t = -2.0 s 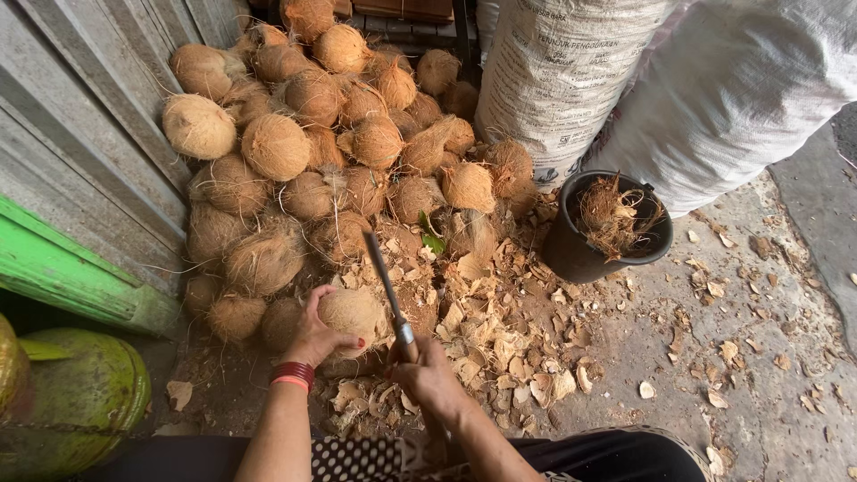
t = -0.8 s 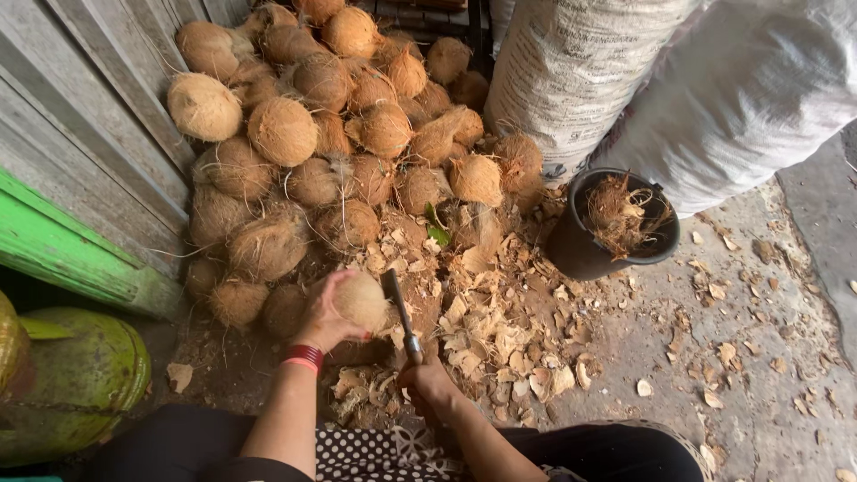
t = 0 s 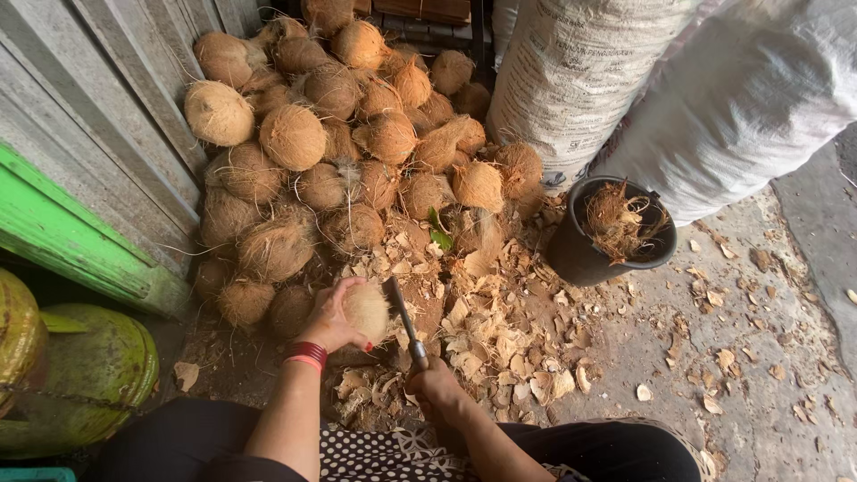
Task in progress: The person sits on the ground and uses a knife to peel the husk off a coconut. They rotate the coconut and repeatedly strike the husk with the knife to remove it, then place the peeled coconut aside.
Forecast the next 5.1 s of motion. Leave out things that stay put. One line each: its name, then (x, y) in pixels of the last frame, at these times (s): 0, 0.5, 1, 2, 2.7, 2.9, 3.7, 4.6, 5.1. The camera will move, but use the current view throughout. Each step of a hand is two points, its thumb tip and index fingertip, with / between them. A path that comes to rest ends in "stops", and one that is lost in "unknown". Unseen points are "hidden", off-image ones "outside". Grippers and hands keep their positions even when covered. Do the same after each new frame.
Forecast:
pale brown coconut: (363, 312) (365, 302) (345, 322) (353, 299) (358, 300) (353, 304) (332, 332) (347, 326) (350, 303)
cleaver knife with wooden handle: (408, 327) (478, 307) (380, 321) (338, 307) (404, 311) (383, 309) (362, 322) (404, 331) (445, 306)
left hand: (369, 350)/(362, 285) (370, 335)/(356, 273) (367, 334)/(334, 290) (375, 322)/(340, 266) (358, 332)/(361, 273) (360, 335)/(346, 273) (348, 338)/(312, 296) (361, 346)/(353, 293) (360, 325)/(338, 273)
right hand: (409, 393)/(409, 386) (411, 347)/(413, 349) (390, 386)/(386, 377) (384, 374)/(379, 364) (391, 369)/(390, 363) (397, 371)/(396, 366) (387, 357)/(388, 357) (414, 378)/(415, 380) (437, 351)/(436, 350)

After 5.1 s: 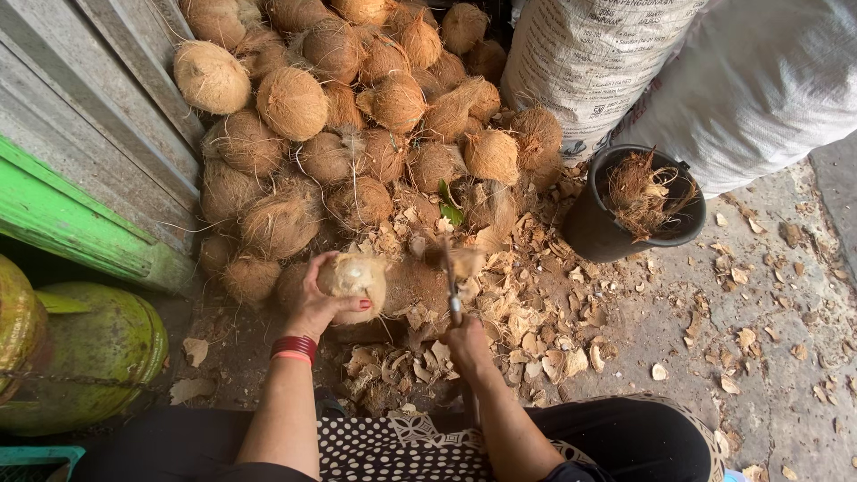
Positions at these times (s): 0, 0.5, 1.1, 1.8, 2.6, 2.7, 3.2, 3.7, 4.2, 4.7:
cleaver knife with wooden handle: (451, 288) (401, 290) (384, 295) (401, 263) (395, 298) (388, 296) (405, 314) (393, 295) (385, 300) (376, 297)
left hand: (363, 309)/(338, 254) (381, 312)/(356, 250) (367, 317)/(352, 248) (360, 311)/(341, 248) (374, 317)/(357, 256) (370, 318)/(358, 257) (362, 323)/(352, 255) (373, 313)/(345, 254) (369, 311)/(343, 260) (383, 302)/(343, 258)
right hand: (443, 335)/(442, 333) (403, 359)/(408, 349) (394, 358)/(399, 351) (406, 343)/(413, 341) (400, 366)/(399, 356) (404, 368)/(406, 358) (413, 354)/(408, 357) (395, 360)/(391, 356) (392, 349)/(383, 345) (401, 349)/(399, 351)

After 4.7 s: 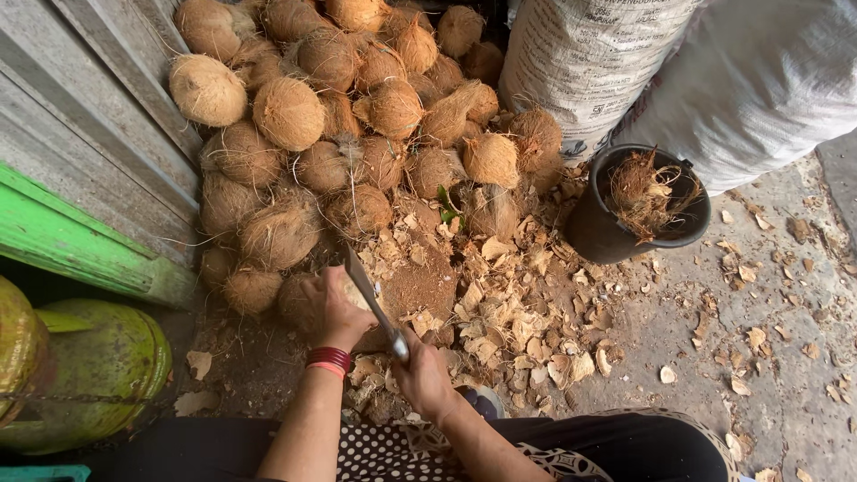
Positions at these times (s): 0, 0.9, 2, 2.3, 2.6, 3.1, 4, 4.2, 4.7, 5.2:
cleaver knife with wooden handle: (375, 305) (396, 303) (371, 302) (398, 288) (385, 308) (373, 286) (390, 294) (379, 283) (374, 282) (385, 295)
left hand: (382, 311)/(340, 268) (371, 323)/(337, 270) (374, 323)/(340, 267) (372, 321)/(339, 265) (368, 317)/(333, 265) (375, 320)/(345, 261) (366, 316)/(341, 260) (364, 320)/(334, 259) stops

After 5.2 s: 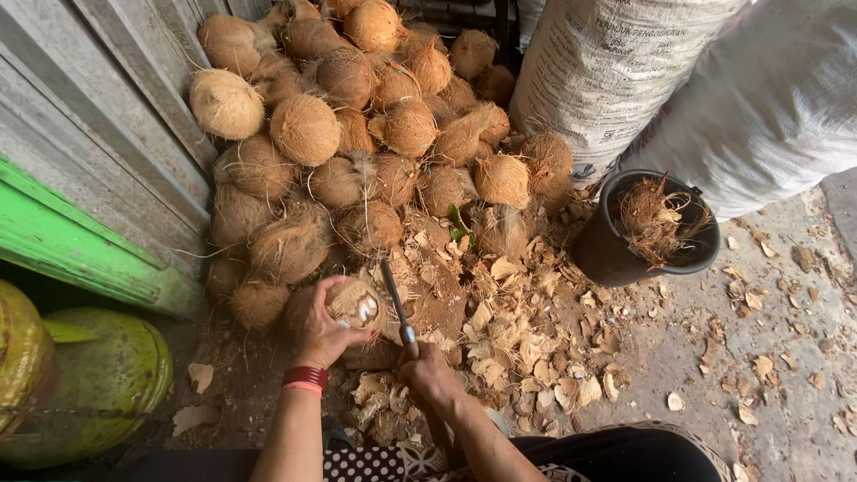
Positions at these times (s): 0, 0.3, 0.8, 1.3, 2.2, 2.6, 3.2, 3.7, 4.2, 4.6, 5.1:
pale brown coconut: (352, 307) (359, 298) (370, 291) (357, 304) (355, 297) (364, 296) (367, 296) (357, 293) (361, 294) (351, 302) (358, 296)
cleaver knife with wooden handle: (399, 308) (393, 309) (411, 304) (369, 318) (386, 312) (390, 292) (374, 309) (391, 286) (349, 321) (376, 317) (361, 326)
left hand: (372, 333)/(346, 278) (383, 327)/(362, 270) (386, 327)/(370, 271) (384, 324)/(358, 276) (381, 323)/(347, 270) (386, 329)/(365, 267) (401, 323)/(359, 271) (381, 329)/(355, 268) (383, 331)/(363, 270) (378, 337)/(342, 278) (385, 326)/(351, 269)
right hand: (406, 365)/(401, 364) (406, 365)/(403, 356) (415, 367)/(410, 356) (390, 372)/(387, 345) (408, 360)/(404, 359) (417, 360)/(417, 361) (412, 372)/(408, 372) (416, 363)/(417, 361) (403, 371)/(399, 366) (402, 367)/(402, 357) (403, 365)/(394, 360)

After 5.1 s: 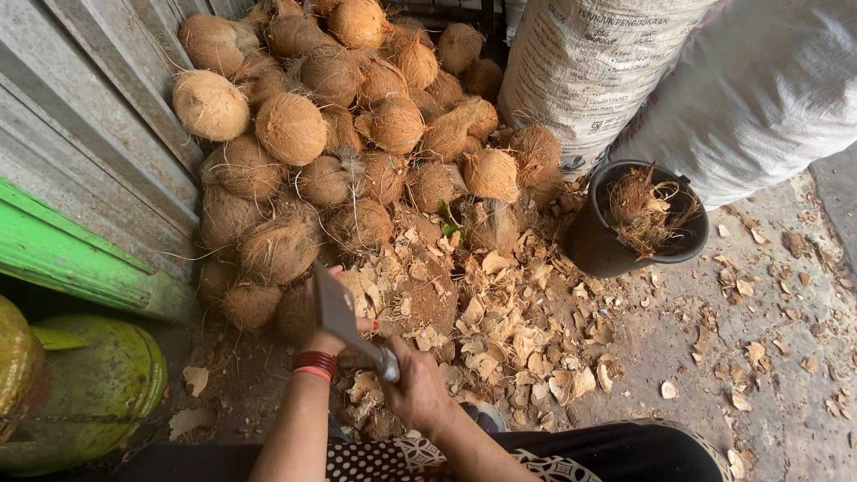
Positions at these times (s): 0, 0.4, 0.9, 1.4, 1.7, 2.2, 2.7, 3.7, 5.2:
pale brown coconut: (345, 299) (338, 305) (343, 306) (322, 305) (346, 309) (345, 308) (346, 302) (337, 313) (340, 308)
cleaver knife with wooden handle: (348, 328) (386, 296) (398, 300) (395, 299) (388, 313) (428, 304) (356, 299) (388, 299) (387, 284)
left hand: (374, 327)/(337, 272) (371, 330)/(319, 276) (360, 332)/(327, 274) (349, 312)/(296, 275) (376, 339)/(343, 270) (370, 334)/(338, 285) (375, 328)/(336, 270) (368, 333)/(336, 284) (363, 323)/(321, 289)
right hand: (391, 366)/(383, 360) (404, 360)/(402, 355) (409, 359)/(401, 351) (400, 364)/(400, 364) (400, 363)/(398, 369) (423, 357)/(420, 358) (402, 364)/(396, 361) (398, 365)/(397, 363) (401, 358)/(400, 353)

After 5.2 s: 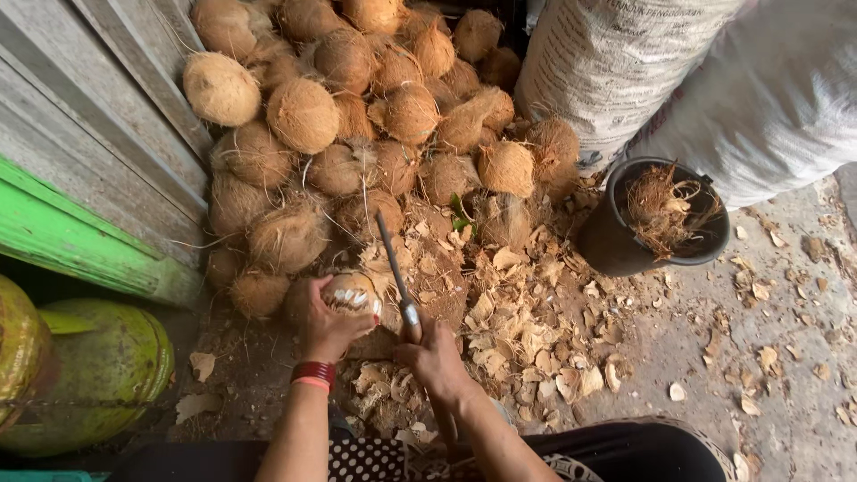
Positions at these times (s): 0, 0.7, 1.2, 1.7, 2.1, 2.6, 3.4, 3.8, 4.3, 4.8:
pale brown coconut: (349, 301) (368, 299) (364, 294) (357, 299) (360, 296) (363, 293) (354, 293) (351, 294) (361, 296) (357, 299)
cleaver knife with wooden handle: (398, 278) (389, 280) (417, 318) (423, 310) (372, 309) (390, 278) (392, 299) (391, 287) (386, 278) (405, 295)
left hand: (372, 318)/(330, 281) (394, 319)/(350, 276) (376, 324)/(351, 269) (379, 328)/(347, 274) (382, 300)/(362, 267) (379, 317)/(364, 268) (373, 316)/(343, 276) (383, 316)/(336, 269) (378, 324)/(358, 263) (380, 326)/(357, 266)
right hand: (410, 354)/(409, 349) (403, 357)/(401, 351) (425, 371)/(420, 368) (415, 364)/(414, 365) (405, 359)/(403, 357) (411, 360)/(413, 357) (403, 360)/(395, 350) (401, 362)/(399, 357) (408, 352)/(409, 344) (406, 359)/(408, 355)

